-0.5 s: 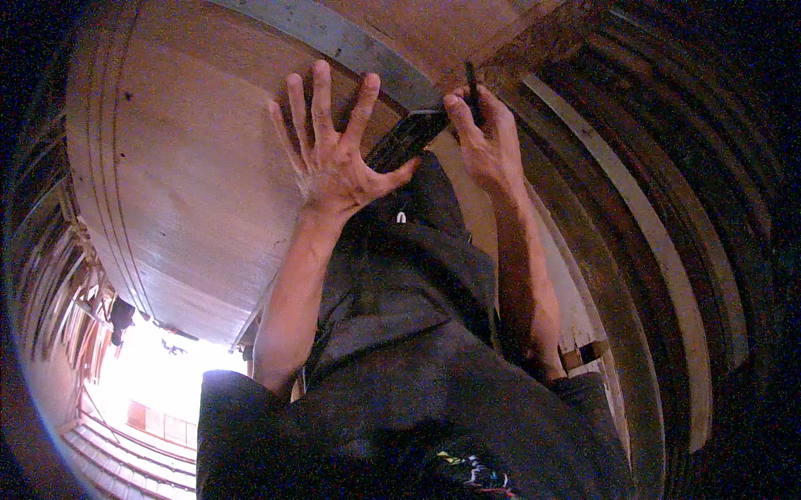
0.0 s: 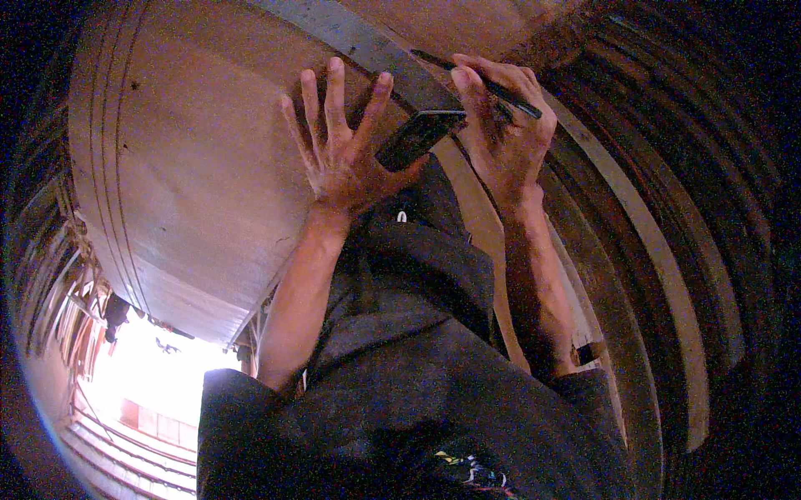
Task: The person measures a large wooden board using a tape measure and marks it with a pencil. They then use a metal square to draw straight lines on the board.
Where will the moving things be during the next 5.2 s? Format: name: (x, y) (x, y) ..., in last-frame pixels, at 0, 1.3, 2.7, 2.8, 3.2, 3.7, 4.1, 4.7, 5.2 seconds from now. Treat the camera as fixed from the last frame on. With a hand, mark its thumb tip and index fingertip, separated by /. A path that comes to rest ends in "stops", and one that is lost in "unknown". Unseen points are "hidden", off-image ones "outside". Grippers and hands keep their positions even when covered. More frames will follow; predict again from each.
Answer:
black pen: (478, 84) (494, 127) (574, 47) (576, 46) (557, 41) (553, 40) (554, 42) (543, 55) (536, 52)
metal try square with black handle: (373, 54) (365, 67) outside outside outside outside outside outside outside
left hand: (417, 155)/(397, 75) (416, 161)/(381, 81) (514, 90)/outside (514, 90)/outside (516, 89)/outside (513, 89)/outside (508, 95)/outside (497, 100)/(485, 5) (494, 100)/(479, 6)
right hand: (454, 76)/(460, 68) (480, 110)/(483, 109) (547, 36)/(543, 45) (549, 35)/(544, 42) (539, 36)/(537, 39) (536, 37)/(535, 40) (532, 36)/(524, 38) (521, 51)/(523, 52) (515, 51)/(513, 56)

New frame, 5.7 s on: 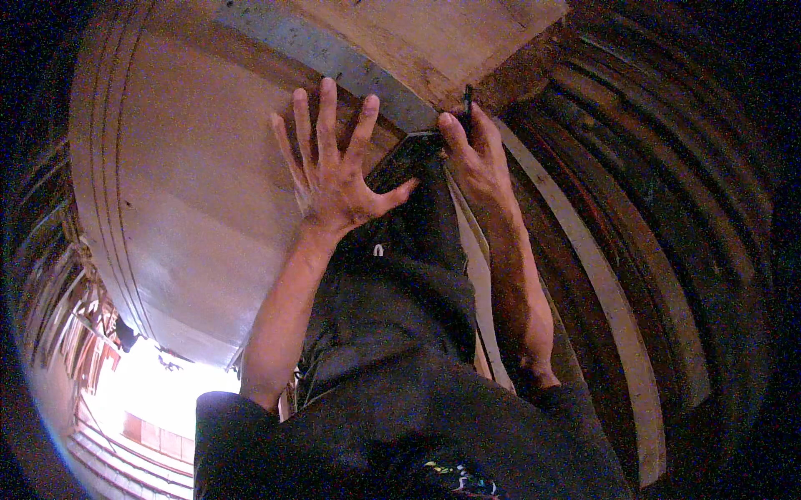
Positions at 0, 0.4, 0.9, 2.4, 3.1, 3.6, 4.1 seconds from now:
black pen: (468, 114) (451, 109) (456, 99) (437, 98) (462, 118) (435, 99) (464, 121)
metal try square with black handle: (360, 76) (347, 75) (351, 65) (351, 73) (348, 79) (351, 79) (340, 82)
left hand: (415, 174)/(380, 93) (402, 168)/(363, 87) (405, 163)/(366, 77) (408, 177)/(371, 100) (400, 176)/(361, 100) (399, 168)/(362, 98) (386, 164)/(351, 97)
right hand: (437, 116)/(441, 108) (422, 113)/(428, 112) (434, 106)/(438, 109) (416, 93)/(415, 81) (429, 106)/(433, 98) (406, 98)/(410, 91) (440, 118)/(446, 112)

